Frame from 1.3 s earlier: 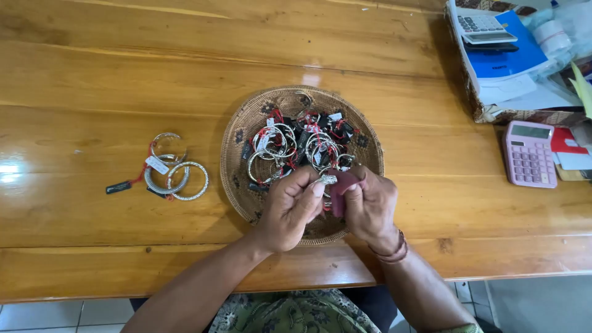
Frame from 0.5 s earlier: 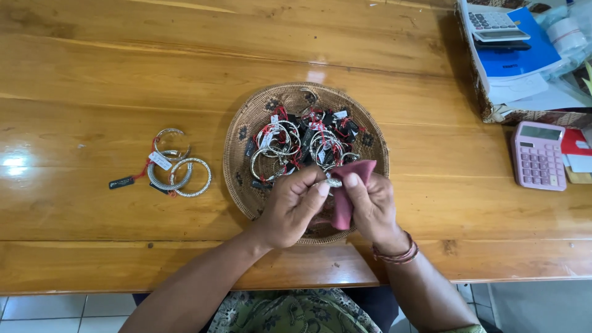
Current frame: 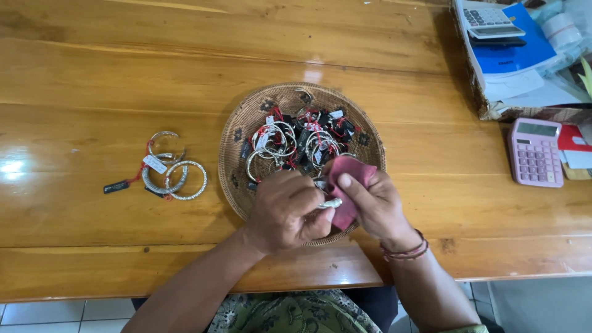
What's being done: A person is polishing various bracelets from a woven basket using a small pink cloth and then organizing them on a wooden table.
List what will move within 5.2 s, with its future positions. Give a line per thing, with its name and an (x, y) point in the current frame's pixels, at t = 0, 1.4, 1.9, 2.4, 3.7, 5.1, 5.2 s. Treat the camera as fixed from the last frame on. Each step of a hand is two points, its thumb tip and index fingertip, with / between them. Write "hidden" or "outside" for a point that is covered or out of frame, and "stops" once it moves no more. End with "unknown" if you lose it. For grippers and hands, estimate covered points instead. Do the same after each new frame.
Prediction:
pink polishing cloth: (348, 187) (338, 218) (351, 223) (343, 227) (335, 177) (336, 157) (355, 148)
silver bracelet with tags: (327, 200) (316, 226) (328, 218) (312, 151) (324, 153) (309, 153) (309, 152)
left hand: (332, 212)/(317, 213) (338, 242)/(311, 237) (341, 239)/(325, 233) (304, 116)/(309, 154) (303, 136)/(312, 171) (312, 153)/(326, 166) (303, 148)/(324, 162)
right hand: (342, 172)/(335, 187) (331, 195)/(321, 205) (335, 187)/(334, 208) (346, 216)/(335, 221) (338, 163)/(336, 178) (337, 163)/(337, 154) (354, 153)/(352, 151)

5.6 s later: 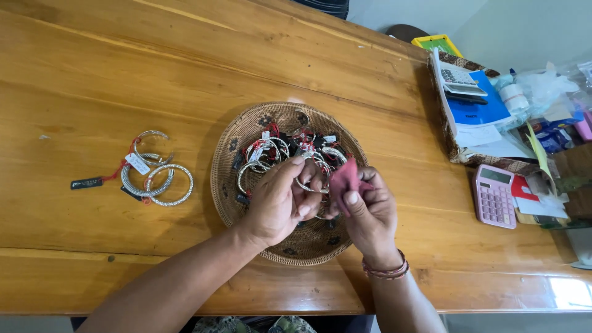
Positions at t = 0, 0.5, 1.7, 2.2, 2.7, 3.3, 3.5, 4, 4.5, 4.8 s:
pink polishing cloth: (346, 183) (348, 181) (338, 197) (328, 207) (339, 223) (361, 187) (351, 189) (347, 201) (349, 196) (344, 207)
silver bracelet with tags: (313, 174) (320, 187) (318, 191) (321, 188) (330, 200) (323, 206) (319, 203) (320, 204) (325, 214) (325, 217)
left hand: (298, 158)/(305, 176) (309, 164)/(321, 182) (304, 174)/(317, 182) (302, 174)/(314, 181) (320, 183)/(331, 191) (336, 187)/(344, 189) (327, 183)/(331, 184) (329, 183)/(333, 189) (329, 193)/(333, 200) (325, 200)/(327, 205)
right hand: (352, 195)/(350, 182) (348, 191)/(336, 196) (314, 205)/(317, 209) (319, 202)/(323, 204) (334, 219)/(323, 225) (355, 200)/(346, 223) (341, 205)/(341, 220) (334, 196)/(330, 216) (341, 192)/(334, 229) (340, 215)/(336, 237)

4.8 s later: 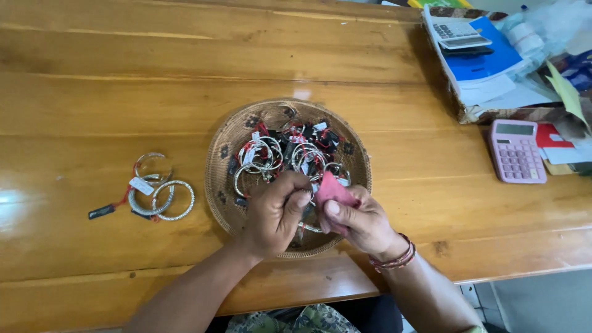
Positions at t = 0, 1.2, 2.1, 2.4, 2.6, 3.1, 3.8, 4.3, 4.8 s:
pink polishing cloth: (333, 194) (323, 195) (326, 192) (322, 185) (323, 183) (322, 175) (329, 174) (335, 180) (336, 176)
silver bracelet with tags: (313, 208) (305, 208) (303, 195) (313, 198) (305, 195) (306, 186) (306, 178) (319, 185) (316, 177)
left hand: (306, 192)/(312, 196) (291, 186)/(304, 205) (311, 189)/(300, 191) (317, 201)/(308, 197) (305, 183)/(304, 192) (305, 168)/(310, 186) (303, 171)/(312, 183) (318, 195)/(319, 204) (313, 187)/(311, 199)
right hand: (328, 203)/(330, 226) (314, 215)/(317, 230) (312, 191)/(307, 181) (316, 178)/(312, 189) (314, 184)/(312, 191) (320, 180)/(323, 192) (321, 178)/(323, 204) (319, 182)/(317, 175) (325, 174)/(325, 160)

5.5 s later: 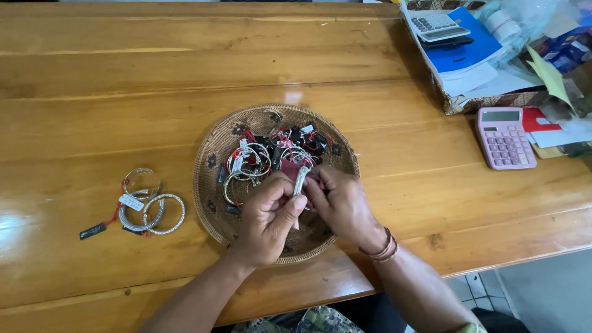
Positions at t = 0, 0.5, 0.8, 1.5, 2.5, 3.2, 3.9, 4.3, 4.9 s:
pink polishing cloth: (296, 173) (301, 174) (302, 180) (301, 173) (305, 186) (310, 192) (330, 182) (331, 188) (332, 173)
left hand: (298, 198)/(299, 210) (297, 195)/(300, 209) (292, 190)/(298, 204) (291, 190)/(296, 206) (289, 189)/(295, 202) (289, 189)/(295, 204) (273, 179)/(286, 194) (273, 176)/(286, 190) (307, 198)/(312, 161)
right hand: (305, 180)/(308, 183) (308, 180)/(310, 178) (303, 182)/(306, 175) (305, 181)/(312, 183) (305, 189)/(302, 182) (316, 186)/(309, 187) (314, 178)/(306, 196) (314, 191)/(303, 207) (331, 172)/(327, 181)

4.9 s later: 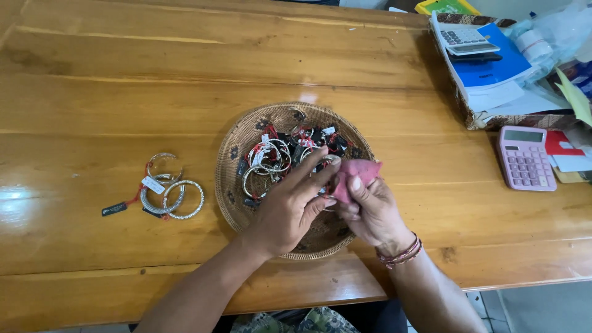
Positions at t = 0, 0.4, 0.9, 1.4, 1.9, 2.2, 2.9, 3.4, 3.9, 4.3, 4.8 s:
pink polishing cloth: (354, 176) (364, 168) (347, 187) (356, 175) (338, 170) (343, 173) (319, 182) (325, 184) (327, 187) (323, 185) (329, 181)
silver bracelet with tags: (328, 179) (326, 176) (322, 181) (325, 189) (324, 196) (320, 190) (309, 183) (316, 194) (316, 196) (313, 192) (322, 185)
left hand: (330, 197)/(339, 161) (316, 187)/(323, 180) (310, 182)/(322, 181) (312, 186)/(323, 186) (320, 188)/(324, 196) (315, 182)/(318, 190) (297, 170)/(307, 180) (311, 183)/(320, 189) (317, 183)/(318, 198) (314, 183)/(311, 206) (321, 190)/(324, 206)
right hand: (353, 174)/(348, 182) (352, 155)/(335, 182) (337, 182)/(331, 163) (343, 177)/(330, 168) (324, 174)/(326, 191) (338, 174)/(335, 198) (326, 179)/(317, 161) (332, 180)/(324, 190) (328, 182)/(326, 181) (324, 183)/(319, 177) (336, 178)/(331, 174)

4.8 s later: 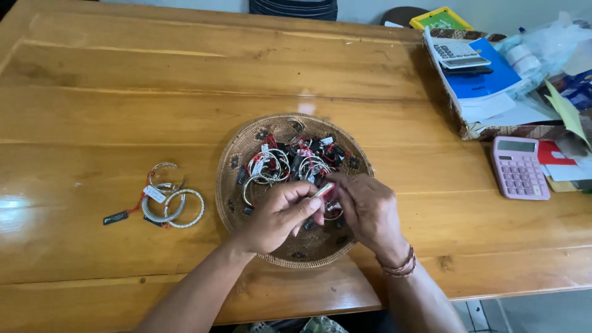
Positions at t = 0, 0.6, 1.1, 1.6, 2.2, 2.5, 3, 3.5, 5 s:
pink polishing cloth: (328, 191) (327, 214) (331, 197) (333, 195) (338, 195) (320, 200) (318, 211) (309, 202) (314, 207)
silver bracelet with tags: (321, 194) (320, 203) (322, 196) (319, 186) (304, 194) (302, 198) (302, 194) (301, 183) (300, 203)
left hand: (320, 199)/(323, 215) (313, 205)/(330, 199) (311, 193)/(313, 186) (318, 200)/(320, 202) (290, 179)/(298, 182) (295, 185)/(304, 189) (291, 178)/(302, 180) (285, 168)/(297, 173) (303, 185)/(309, 189)
right hand: (335, 187)/(330, 184) (327, 205)/(319, 228) (330, 193)/(321, 207) (333, 188)/(313, 197) (338, 190)/(319, 188) (321, 198)/(310, 211) (322, 208)/(308, 218) (305, 199)/(300, 218) (316, 189)/(308, 201)

